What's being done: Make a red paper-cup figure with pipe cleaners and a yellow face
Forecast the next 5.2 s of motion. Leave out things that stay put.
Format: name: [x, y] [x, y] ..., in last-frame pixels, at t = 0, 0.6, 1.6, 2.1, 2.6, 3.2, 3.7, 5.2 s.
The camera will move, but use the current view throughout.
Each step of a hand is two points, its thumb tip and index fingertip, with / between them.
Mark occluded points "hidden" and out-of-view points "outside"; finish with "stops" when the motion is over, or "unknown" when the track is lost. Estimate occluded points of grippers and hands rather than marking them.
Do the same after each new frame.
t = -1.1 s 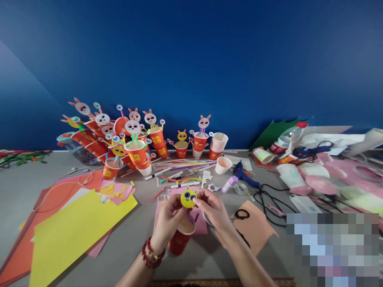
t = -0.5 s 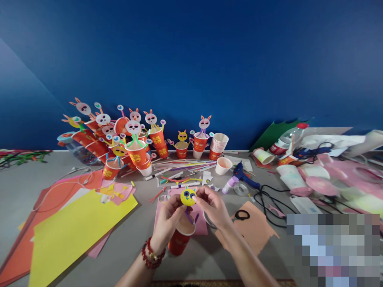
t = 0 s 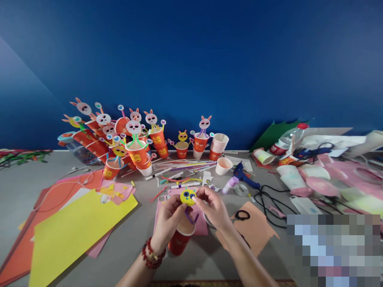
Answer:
red cup figure with yellow face and purple pipe cleaners: [183, 226] [183, 226] [185, 227] [185, 226] [189, 225] [189, 224] [190, 223] [192, 228]
left hand: [187, 203]/[189, 199] [188, 202]/[189, 200] [188, 203]/[189, 198] [188, 205]/[188, 205] [190, 239]/[196, 229] [192, 243]/[197, 235] [196, 241]/[197, 236] [199, 246]/[200, 242]
right hand: [194, 196]/[197, 200] [194, 197]/[196, 201] [192, 198]/[194, 202] [193, 202]/[195, 206] [200, 234]/[195, 229] [201, 245]/[195, 238] [197, 238]/[193, 235] [197, 246]/[198, 247]

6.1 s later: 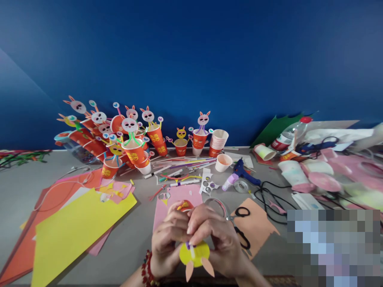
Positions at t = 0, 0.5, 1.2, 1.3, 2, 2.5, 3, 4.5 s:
red cup figure with yellow face and purple pipe cleaners: [189, 230] [188, 230] [188, 228] [189, 228] [191, 233] [196, 239] [190, 238] [190, 272]
left hand: [195, 250]/[194, 243] [194, 250]/[195, 246] [192, 247]/[199, 240] [193, 247]/[198, 241] [192, 231]/[196, 222] [189, 209]/[192, 200] [191, 210]/[191, 210] [190, 229]/[191, 228]
right hand: [189, 247]/[193, 247] [190, 252]/[192, 253] [189, 243]/[192, 246] [189, 244]/[193, 247] [192, 226]/[191, 209] [198, 195]/[194, 198] [192, 203]/[191, 204] [186, 224]/[196, 222]

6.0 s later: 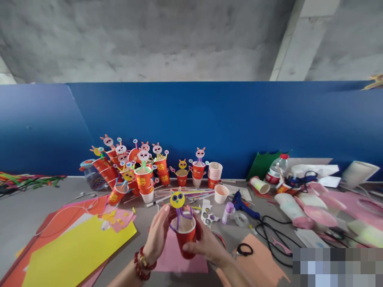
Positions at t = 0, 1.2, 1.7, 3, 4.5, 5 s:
red cup figure with yellow face and purple pipe cleaners: [186, 232] [182, 222] [180, 224] [141, 226] stops
left hand: [170, 206]/[178, 203] [182, 230]/[185, 217] [179, 231]/[181, 216] [140, 225]/[135, 216] unknown
right hand: [186, 249]/[183, 209] [181, 241]/[186, 216] [183, 238]/[186, 219] [183, 246]/[182, 242] [207, 223]/[204, 211] [207, 222]/[204, 210]

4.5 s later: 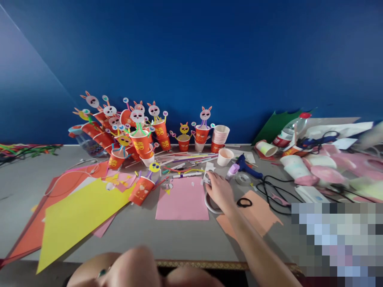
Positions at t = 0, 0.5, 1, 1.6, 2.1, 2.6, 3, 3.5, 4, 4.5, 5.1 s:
white paper scrap with round holes: [209, 170] [209, 171] [207, 172] [197, 193] [196, 191] [193, 195] [177, 207] [185, 200] [182, 194] [202, 170] [199, 166]
right hand: [209, 183]/[206, 173] [209, 182]/[206, 172] [212, 177]/[206, 171] [199, 164]/[195, 164] [199, 162]/[193, 163] [205, 186]/[198, 177] [190, 191]/[183, 182] [183, 192]/[183, 190] [184, 189]/[181, 186] [208, 170]/[204, 166] [202, 176]/[198, 171]

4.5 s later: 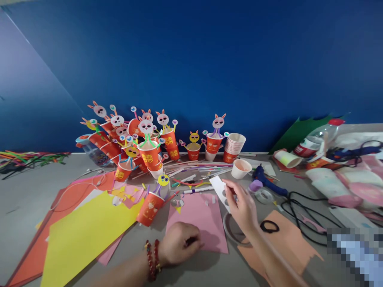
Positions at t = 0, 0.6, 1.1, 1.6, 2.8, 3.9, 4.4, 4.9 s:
red cup figure with yellow face and blue pipe cleaners: [124, 168] [124, 168] [124, 168] [124, 168] [124, 168] [113, 175] [116, 192] [195, 217]
white paper scrap with round holes: [221, 191] [215, 184] [223, 182] stops
left hand: [202, 245]/[198, 250] [203, 243]/[199, 247] [203, 244]/[199, 247] [204, 244]/[199, 247] [185, 219]/[191, 219] [120, 176]/[106, 166] [127, 192]/[107, 177] [192, 217]/[182, 193]
right hand: [226, 189]/[220, 183] [218, 194]/[212, 187] [213, 205]/[207, 197] [211, 207]/[205, 197] [214, 198]/[208, 190] [212, 200]/[207, 192] [210, 201]/[205, 193] [210, 209]/[205, 203]

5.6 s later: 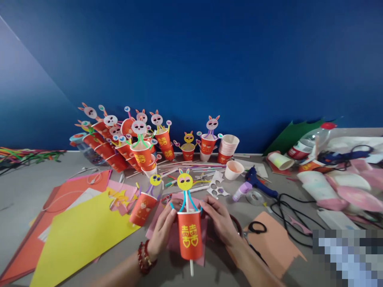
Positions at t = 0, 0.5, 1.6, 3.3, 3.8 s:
red cup figure with yellow face and blue pipe cleaners: [189, 226] [186, 225] [188, 225] [179, 225] [159, 208]
left hand: [173, 212]/[176, 202] [171, 210]/[174, 204] [172, 203]/[182, 204] [177, 229]/[170, 200] [156, 211]/[151, 194]
right hand: [200, 201]/[203, 211] [197, 204]/[199, 209] [199, 198]/[202, 208] [200, 198]/[198, 209] [201, 210]/[191, 197]

